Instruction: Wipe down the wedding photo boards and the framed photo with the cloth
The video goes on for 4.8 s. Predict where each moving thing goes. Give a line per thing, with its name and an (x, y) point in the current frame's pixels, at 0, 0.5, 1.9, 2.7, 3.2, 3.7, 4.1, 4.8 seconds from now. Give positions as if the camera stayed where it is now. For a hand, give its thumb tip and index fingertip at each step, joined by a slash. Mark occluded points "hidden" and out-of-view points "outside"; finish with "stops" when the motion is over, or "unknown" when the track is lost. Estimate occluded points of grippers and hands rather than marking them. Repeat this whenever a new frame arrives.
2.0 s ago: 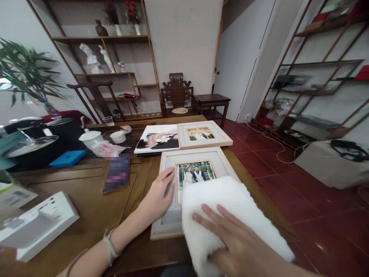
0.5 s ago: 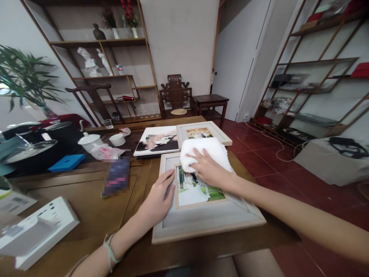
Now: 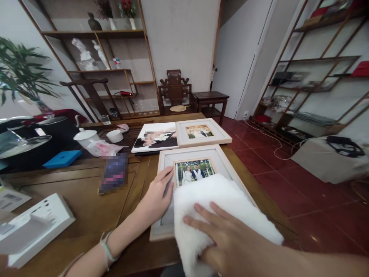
white fluffy cloth: (219, 219) (204, 155) (199, 207) (216, 119) (194, 151) (231, 134) (217, 151) (218, 165)
left hand: (173, 182)/(178, 171) (174, 182)/(178, 171) (165, 174)/(171, 165) (180, 191)/(177, 173) (180, 190)/(178, 173) (178, 187)/(179, 173) stops
right hand: (201, 259)/(204, 261) (199, 167)/(188, 167) (179, 243)/(180, 242) (218, 133)/(212, 132) (196, 163)/(189, 170) (244, 142)/(233, 146) (219, 166)/(208, 166) (214, 181)/(204, 178)

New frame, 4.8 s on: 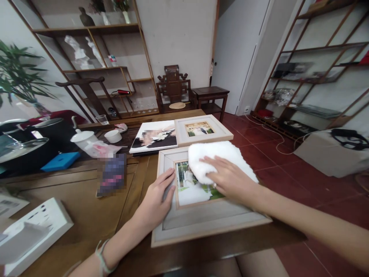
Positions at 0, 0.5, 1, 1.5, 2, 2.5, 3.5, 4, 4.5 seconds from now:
white fluffy cloth: (219, 164) (223, 176) (219, 165) (222, 178) (217, 173) (212, 170) (208, 169) (211, 193) (201, 168)
right hand: (215, 181)/(204, 178) (221, 200)/(213, 202) (215, 185)/(203, 181) (219, 204)/(209, 205) (212, 195)/(200, 191) (211, 191)/(199, 191) (204, 191)/(191, 189) (204, 221)/(193, 220) (201, 187)/(187, 188)

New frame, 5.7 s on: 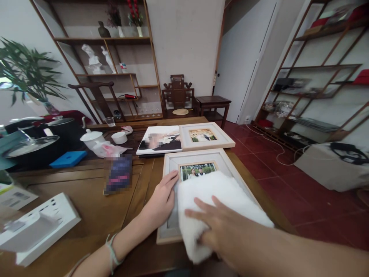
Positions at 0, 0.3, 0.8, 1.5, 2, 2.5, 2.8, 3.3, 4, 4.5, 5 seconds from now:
white fluffy cloth: (219, 212) (217, 200) (204, 200) (224, 127) (197, 155) (227, 139) (218, 152) (244, 205) (222, 164) (229, 196) (220, 165)
left hand: (172, 188)/(180, 176) (174, 186)/(183, 176) (171, 179)/(176, 170) (182, 193)/(182, 178) (183, 193)/(183, 176) (182, 193)/(182, 176) (182, 193)/(182, 176) (178, 189)/(181, 175) stops
right hand: (212, 248)/(201, 247) (217, 225)/(196, 221) (196, 232)/(189, 234) (224, 140)/(218, 133) (196, 170)/(187, 172) (244, 148)/(231, 148) (224, 166)/(210, 165) (239, 235)/(229, 232) (222, 182)/(207, 178) (233, 225)/(216, 222) (221, 182)/(204, 180)

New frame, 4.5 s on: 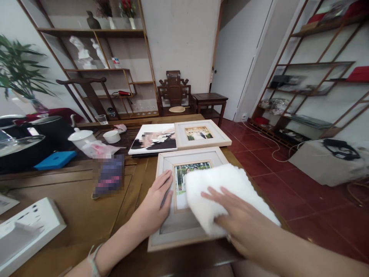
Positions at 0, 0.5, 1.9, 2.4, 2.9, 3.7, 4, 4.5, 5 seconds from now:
white fluffy cloth: (225, 198) (216, 165) (220, 195) (213, 164) (222, 202) (229, 211) (215, 190) (208, 175) (216, 200)
left hand: (172, 191)/(176, 177) (172, 190)/(176, 176) (174, 188)/(178, 174) (174, 188)/(178, 175) (174, 188)/(177, 175) (174, 187)/(178, 175) (175, 188)/(178, 174) (174, 187)/(176, 173) (174, 181)/(177, 180)
right hand: (229, 228)/(211, 225) (217, 182)/(199, 181) (221, 223)/(205, 222) (214, 179)/(197, 180) (222, 231)/(203, 229) (227, 248)/(212, 247) (213, 217)/(193, 210) (205, 196)/(190, 193) (210, 229)/(196, 226)

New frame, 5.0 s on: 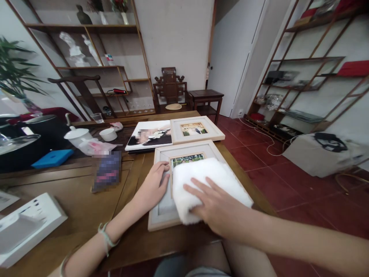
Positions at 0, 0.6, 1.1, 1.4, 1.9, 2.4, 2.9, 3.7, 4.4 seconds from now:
white fluffy cloth: (208, 189) (202, 176) (222, 155) (206, 167) (204, 191) (226, 143) (185, 154) (199, 128) (219, 144)
left hand: (170, 174)/(173, 173) (171, 175)/(173, 165) (169, 173)/(173, 164) (169, 170)/(173, 164) (170, 172)/(174, 167) (174, 180)/(174, 168) (161, 171)/(163, 169) (176, 181)/(175, 166) (176, 181)/(177, 168)
right hand: (202, 214)/(189, 212) (199, 197)/(186, 197) (231, 159)/(222, 163) (199, 181)/(185, 180) (197, 220)/(189, 220) (226, 145)/(220, 136) (180, 169)/(170, 169) (199, 138)/(183, 137) (221, 155)/(208, 158)

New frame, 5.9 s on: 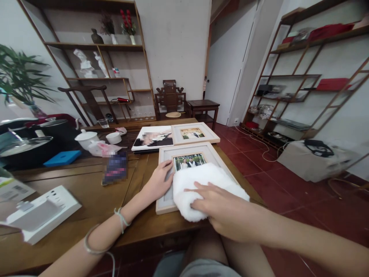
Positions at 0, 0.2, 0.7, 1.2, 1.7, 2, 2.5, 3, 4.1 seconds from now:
white fluffy cloth: (206, 190) (202, 168) (186, 167) (208, 191) (210, 206) (280, 156) (237, 180) (240, 184) (240, 184)
framed wedding photo with green garden scene: (193, 169) (193, 169) (193, 169) (193, 169) (193, 173) (190, 168) (190, 145) (190, 125) (216, 118)
left hand: (175, 172)/(177, 164) (173, 170)/(177, 165) (164, 163)/(163, 161) (169, 165)/(158, 152) (168, 165)/(165, 163) (161, 158)/(158, 154) unknown
right hand: (218, 211)/(196, 214) (206, 185)/(187, 176) (190, 183)/(173, 185) (236, 215)/(210, 222) (238, 225)/(215, 233) (279, 174)/(282, 177) (236, 209)/(241, 211) (236, 120)/(222, 127) (241, 128)/(241, 121)

